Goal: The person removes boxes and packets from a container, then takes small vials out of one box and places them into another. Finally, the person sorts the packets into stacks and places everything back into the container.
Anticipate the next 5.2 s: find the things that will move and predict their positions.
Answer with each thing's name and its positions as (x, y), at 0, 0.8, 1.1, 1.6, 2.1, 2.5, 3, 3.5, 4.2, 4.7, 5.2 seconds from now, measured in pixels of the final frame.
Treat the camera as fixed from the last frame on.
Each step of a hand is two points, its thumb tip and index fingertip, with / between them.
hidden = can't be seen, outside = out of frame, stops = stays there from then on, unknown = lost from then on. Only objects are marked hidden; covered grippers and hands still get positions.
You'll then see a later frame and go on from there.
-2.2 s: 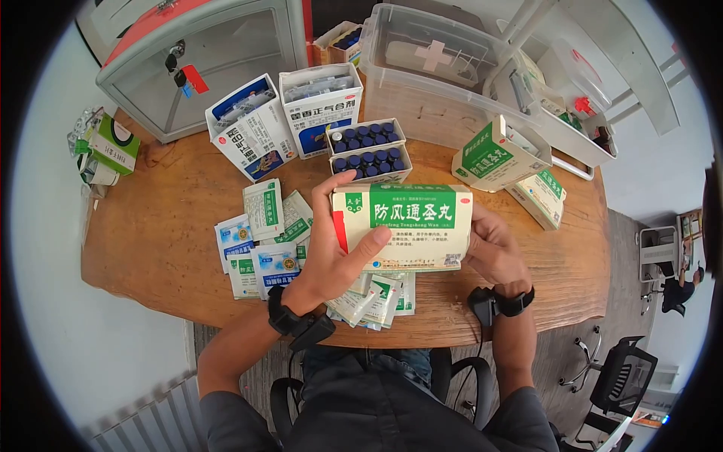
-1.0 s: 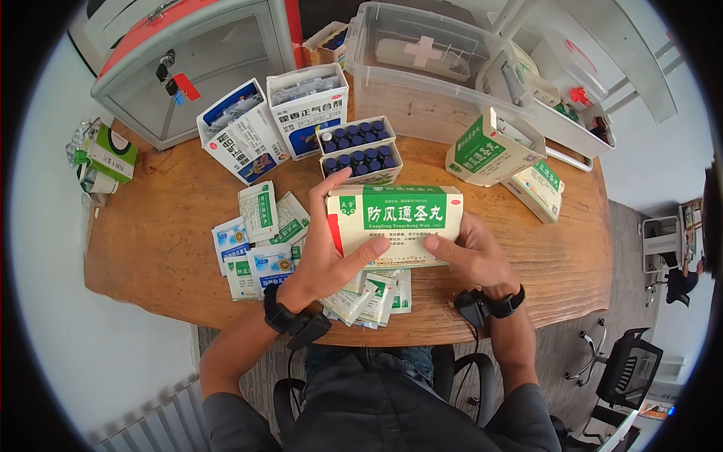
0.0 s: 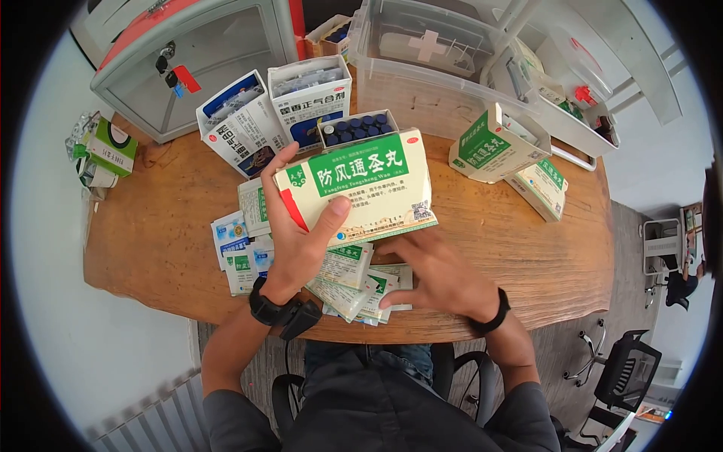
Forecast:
green and cream medicine box: (357, 189) (373, 203) (371, 202) (393, 224) (392, 222) (401, 236) (393, 224) (391, 222) (364, 196) stops
green and white medicine packets: (380, 294) (454, 213) (478, 185) hidden hidden hidden hidden hidden hidden hidden hidden
blue and white medicine packet: hidden (405, 259) (405, 259) hidden hidden hidden hidden hidden (401, 249) (455, 190) (468, 178)
green and white medicine packet: (402, 281) (402, 281) (402, 281) hidden hidden hidden hidden hidden (430, 246) (454, 234) (461, 262)
left hand: (344, 199)/(296, 146) (361, 215)/(318, 155) (359, 212)/(318, 155) (379, 234)/(347, 165) (381, 235)/(343, 168) (390, 250)/(359, 179) (383, 234)/(349, 172) (385, 235)/(350, 170) (352, 208)/(309, 159) (353, 209)/(312, 160) (355, 209)/(315, 159)
right hand: (387, 301)/(387, 250) (450, 222)/(453, 208) (483, 192)/(484, 178) (445, 236)/(434, 215) (441, 225)/(432, 206) (437, 255)/(424, 240) (438, 235)/(424, 220) (441, 234)/(429, 214) (411, 253)/(424, 207) (447, 212)/(457, 195) (464, 194)/(467, 182)

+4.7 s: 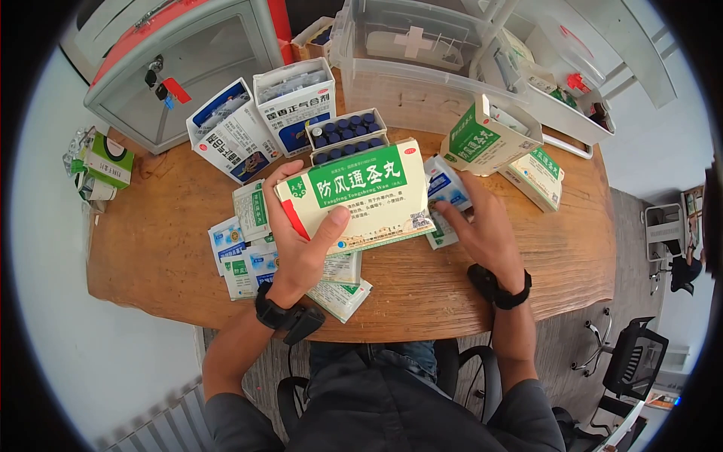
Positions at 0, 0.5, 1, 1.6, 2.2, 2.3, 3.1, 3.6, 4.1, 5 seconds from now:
green and cream medicine box: (356, 197) (354, 199) (368, 212) (385, 229) (379, 222) (387, 225) (377, 218) (375, 215) (375, 214) (387, 225)
blue and white medicine packet: (445, 185) (457, 172) (453, 203) (455, 212) (457, 219) hidden hidden hidden hidden hidden
green and white medicine packet: (442, 229) (448, 257) (448, 257) (448, 257) (448, 257) (448, 257) (467, 241) (476, 196) (447, 195) (451, 194)
left hand: (341, 209)/(300, 163) (343, 209)/(303, 162) (359, 218)/(322, 167) (376, 239)/(346, 176) (369, 230)/(333, 170) (374, 237)/(340, 175) (369, 224)/(333, 170) (364, 220)/(332, 167) (368, 221)/(330, 168) (375, 234)/(339, 176)
right hand: (439, 208)/(448, 190) (455, 189)/(458, 177) (445, 217)/(442, 201) (440, 230)/(430, 215) (434, 222)/(430, 207) (434, 216)/(428, 202) (454, 201)/(451, 188) (502, 168)/(510, 158) (452, 188)/(456, 169) (441, 209)/(435, 200)

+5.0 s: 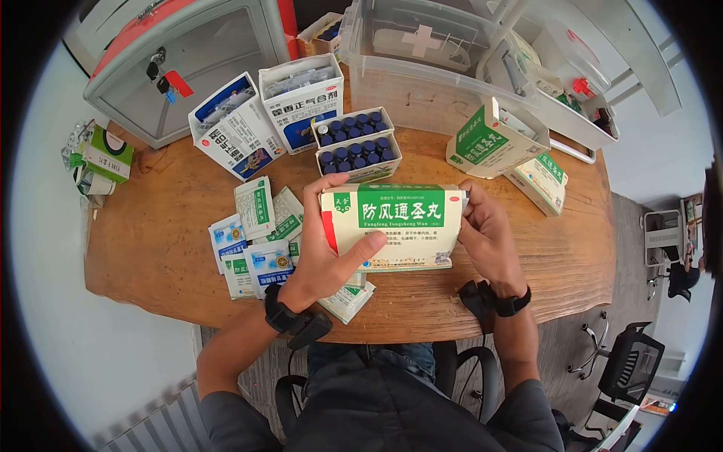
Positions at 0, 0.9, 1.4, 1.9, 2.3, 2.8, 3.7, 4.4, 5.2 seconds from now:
left hand: (381, 236)/(345, 175) (386, 246)/(353, 183) (381, 233)/(344, 173) (375, 222)/(346, 174) (361, 210)/(337, 172) unknown
right hand: (448, 211)/(442, 203) (445, 237)/(429, 233) (443, 214)/(432, 202) (436, 214)/(426, 199) (441, 214)/(433, 209) (437, 212)/(427, 197) (440, 211)/(431, 197) (431, 219)/(419, 198) (409, 230)/(420, 190)

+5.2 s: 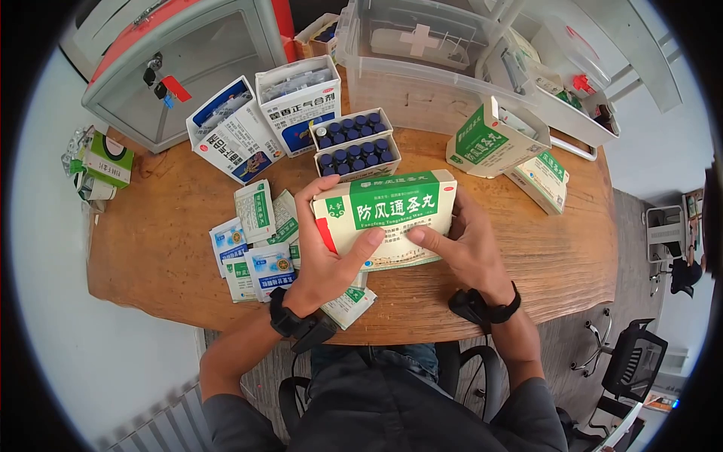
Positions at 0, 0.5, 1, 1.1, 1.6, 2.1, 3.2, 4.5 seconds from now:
green and cream medicine box: (385, 220) (392, 211) (501, 187) (501, 181) (495, 167) stops
green and cream medicine box: (539, 182) (539, 182) (539, 182) (539, 182) (539, 182) (539, 182) (441, 257) (297, 233)
green and white medicine packets: (350, 302) (350, 302) (350, 302) (350, 302) (350, 302) (350, 302) (350, 302) (404, 271)
blue and white medicine packet: (271, 269) (271, 269) (271, 269) (271, 269) (271, 269) (271, 269) (271, 269) (346, 295)
green and white medicine packet: (239, 280) (239, 280) (239, 280) (239, 280) (239, 280) (239, 280) (239, 280) (306, 297)
left hand: (378, 231)/(335, 176) (380, 234)/(333, 171) (353, 219)/(330, 173) (348, 216)/(328, 172) (345, 214)/(331, 179) (354, 217)/(341, 186) (381, 237)/(378, 201) (243, 243)/(261, 223)
right hand: (408, 232)/(420, 191) (416, 231)/(436, 176) (515, 212)/(530, 162) (509, 203)/(527, 151) (508, 187)/(534, 146) (544, 206)/(581, 166) (453, 308)/(475, 255) (362, 287)/(337, 267)

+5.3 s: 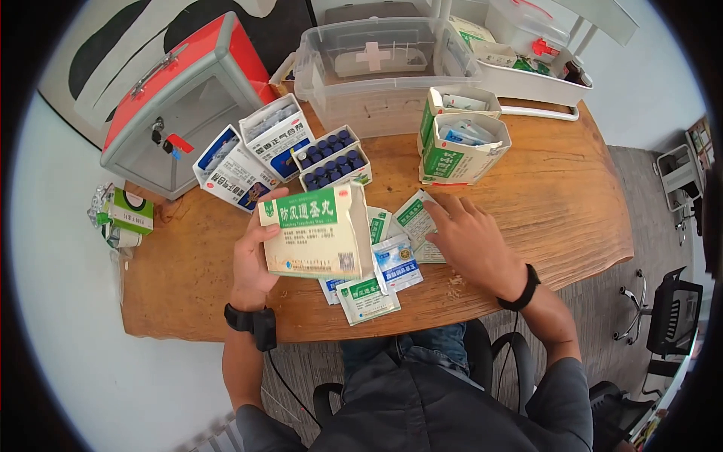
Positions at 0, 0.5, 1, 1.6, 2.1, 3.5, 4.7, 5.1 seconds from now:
green and cream medicine box: (315, 232) (316, 224) (314, 223) (316, 220) (318, 221) (335, 227) (320, 221) (316, 218)
green and white medicine packets: (416, 217) (409, 204) (379, 227) (407, 189) (406, 190) hidden hidden hidden
green and white medicine packets: (430, 251) (430, 251) (430, 251) (430, 251) (430, 251) (406, 232) (399, 235) (392, 234)
left hand: (271, 222)/(284, 190) (266, 206)/(289, 193) (260, 203)/(282, 194) (262, 204)/(281, 193) (268, 212)/(278, 196) (283, 212)/(294, 199) (260, 212)/(278, 199) (256, 211)/(274, 198)
right hand: (432, 237)/(431, 203) (406, 208)/(414, 181) (375, 238)/(379, 210) (400, 201)/(407, 179) (404, 189)/(411, 175) (386, 223)/(384, 218) (398, 252)/(396, 227) (397, 251)/(390, 222)

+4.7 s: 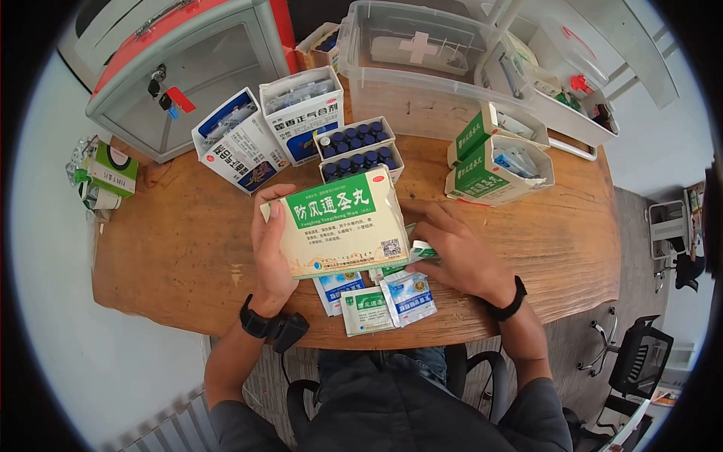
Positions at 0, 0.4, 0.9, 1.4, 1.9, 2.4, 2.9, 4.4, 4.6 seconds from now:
green and cream medicine box: (337, 223) (332, 218) (330, 217) (336, 222) (351, 236) (362, 244) (335, 222) (363, 245) (358, 244)
green and white medicine packets: (421, 252) (414, 250) (426, 224) (445, 194) (430, 227) hidden hidden hidden hidden
left hand: (269, 202)/(291, 188) (264, 200)/(285, 185) (261, 199)/(284, 184) (271, 201)/(293, 187) (295, 207)/(310, 194) (316, 216)/(325, 200) (270, 201)/(288, 190) (321, 219)/(325, 199) (314, 217)/(319, 199)
right hand: (415, 269)/(418, 242) (413, 266)/(412, 235) (434, 239)/(442, 216) (456, 208)/(463, 188) (422, 239)/(421, 217) (422, 254)/(409, 220) (410, 290)/(406, 236) (418, 253)/(405, 228) (421, 253)/(406, 235)

